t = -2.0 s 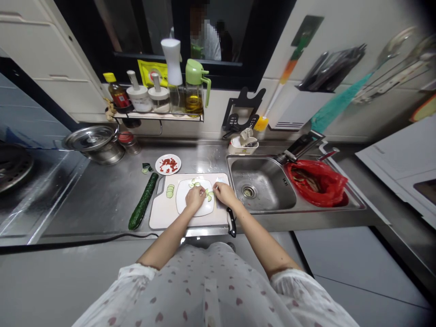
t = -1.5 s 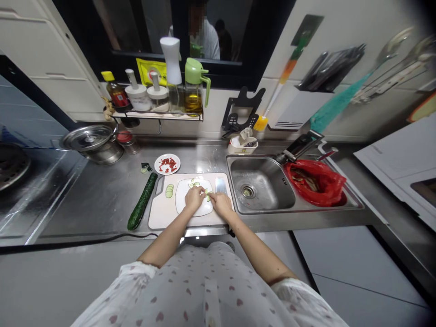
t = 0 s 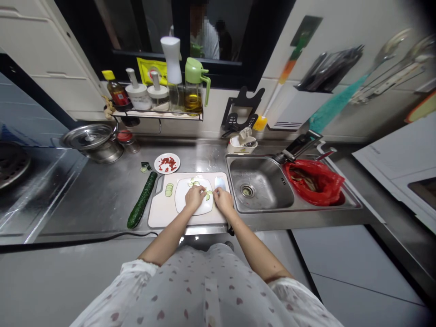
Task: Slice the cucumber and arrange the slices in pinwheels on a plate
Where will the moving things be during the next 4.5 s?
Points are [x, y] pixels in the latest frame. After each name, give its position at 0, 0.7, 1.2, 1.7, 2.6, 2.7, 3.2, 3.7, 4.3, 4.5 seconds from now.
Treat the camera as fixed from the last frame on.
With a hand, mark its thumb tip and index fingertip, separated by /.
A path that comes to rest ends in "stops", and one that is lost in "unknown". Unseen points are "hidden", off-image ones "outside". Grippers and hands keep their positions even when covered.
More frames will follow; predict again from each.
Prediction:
thin cucumber slice: [168, 193] [168, 193] [168, 193] [168, 193] [168, 193] [168, 193] [168, 192] [177, 191] [192, 195] [194, 195]
left hand: [205, 192]/[205, 191] [205, 192]/[205, 190] [205, 192]/[204, 190] [205, 192]/[206, 193] [169, 194]/[164, 193] [170, 194]/[164, 193] [170, 194]/[166, 194] [178, 189]/[175, 187] [192, 192]/[188, 186] [192, 192]/[188, 185]
right hand: [215, 192]/[216, 192] [211, 194]/[214, 194] [211, 195]/[214, 194] [212, 195]/[213, 193] [214, 199]/[214, 198] [214, 199]/[213, 198] [215, 200]/[213, 199] [208, 196]/[207, 196] [194, 190]/[194, 192] [196, 189]/[196, 192]

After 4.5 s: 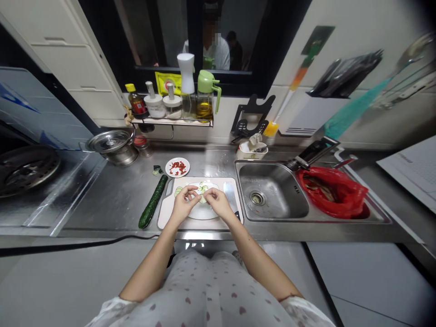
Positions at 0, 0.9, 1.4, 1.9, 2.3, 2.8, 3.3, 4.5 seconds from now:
thin cucumber slice: [202, 199] [201, 200] [201, 200] [201, 201] [202, 202] [202, 203] [202, 203] [199, 207]
left hand: [201, 196]/[197, 189] [202, 196]/[196, 187] [201, 195]/[195, 185] [202, 195]/[196, 186] [202, 196]/[197, 189] [202, 198]/[198, 193] [202, 198]/[198, 194] [198, 208]/[198, 205]
right hand: [205, 194]/[205, 196] [204, 198]/[203, 201] [204, 197]/[203, 199] [205, 198]/[203, 199] [205, 198]/[204, 201] [205, 200]/[204, 203] [204, 201]/[204, 203] [203, 211]/[201, 212]

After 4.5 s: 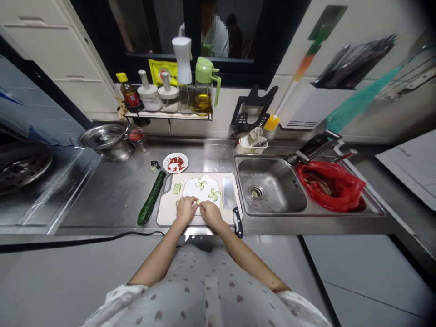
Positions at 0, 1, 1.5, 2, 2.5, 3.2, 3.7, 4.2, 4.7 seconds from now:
thin cucumber slice: [176, 191] [176, 191] [176, 191] [176, 191] [176, 191] [176, 191] [176, 190] [180, 189] [198, 191]
left hand: [197, 204]/[197, 201] [197, 205]/[197, 202] [196, 205]/[197, 203] [195, 204]/[197, 203] [195, 204]/[197, 203] [176, 192]/[172, 190] [177, 191]/[172, 191] [180, 189]/[178, 190] [198, 192]/[193, 189]
right hand: [203, 207]/[200, 208] [201, 207]/[200, 208] [201, 208]/[199, 207] [201, 209]/[197, 207] [201, 209]/[197, 207] [203, 209]/[199, 208] [203, 206]/[201, 205] [203, 201]/[200, 198] [202, 192]/[200, 187]

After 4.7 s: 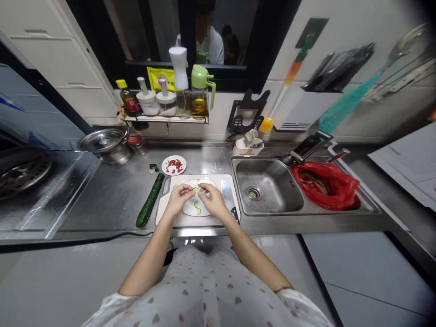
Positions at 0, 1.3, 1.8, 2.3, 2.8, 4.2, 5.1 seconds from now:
thin cucumber slice: [196, 191] [198, 193] [199, 194] [198, 194] [199, 194] [197, 205] [199, 206]
left hand: [195, 192]/[191, 190] [199, 192]/[196, 183] [199, 192]/[194, 180] [199, 193]/[194, 181] [199, 194]/[197, 186] [192, 207]/[193, 208] [195, 206]/[196, 206]
right hand: [200, 192]/[198, 187] [201, 193]/[200, 195] [201, 192]/[201, 196] [199, 192]/[200, 195] [201, 194]/[201, 196] [200, 204]/[199, 205] [201, 203]/[201, 204]

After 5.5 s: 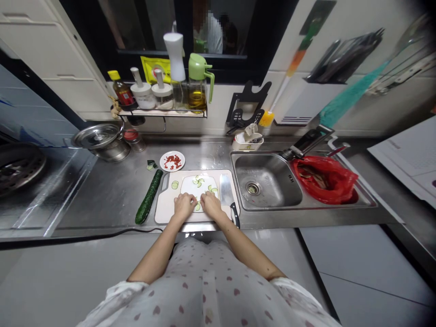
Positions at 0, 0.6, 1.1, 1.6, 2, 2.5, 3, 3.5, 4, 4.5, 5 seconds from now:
left hand: [195, 201]/[195, 202] [196, 201]/[195, 202] [195, 201]/[195, 203] [196, 201]/[196, 202] [197, 201]/[196, 203] [197, 201]/[196, 203] [197, 201]/[196, 203] [197, 200]/[196, 203] [179, 189]/[176, 186] [175, 186]/[171, 185] [174, 186]/[173, 184]
right hand: [202, 200]/[201, 201] [200, 204]/[202, 202] [201, 204]/[202, 202] [202, 204]/[202, 202] [202, 204]/[203, 202] [202, 204]/[203, 203] [202, 204]/[203, 202] [202, 202]/[203, 201] [212, 197]/[210, 195] stops

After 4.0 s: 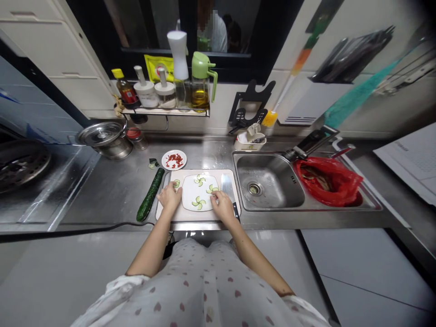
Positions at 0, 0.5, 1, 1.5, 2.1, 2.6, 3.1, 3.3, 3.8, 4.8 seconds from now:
thin cucumber slice: [176, 185] [176, 183] [176, 184] [195, 185] [199, 187] [195, 188] [194, 188] [193, 185] [192, 190] [188, 189]
left hand: [180, 188]/[177, 184] [176, 185]/[172, 184] [175, 184]/[174, 183] [194, 186]/[190, 177] [192, 181]/[191, 184] [196, 184]/[194, 180] [194, 188]/[190, 179] [194, 187]/[189, 178] [192, 188]/[188, 180] [186, 189]/[187, 184]
right hand: [213, 196]/[211, 194] [215, 197]/[212, 196] [215, 198]/[212, 196] [203, 186]/[199, 181] [201, 184]/[201, 185] [199, 187]/[197, 189] [197, 189]/[196, 191] [197, 189]/[195, 191] [194, 190]/[192, 193] [191, 192]/[189, 190]

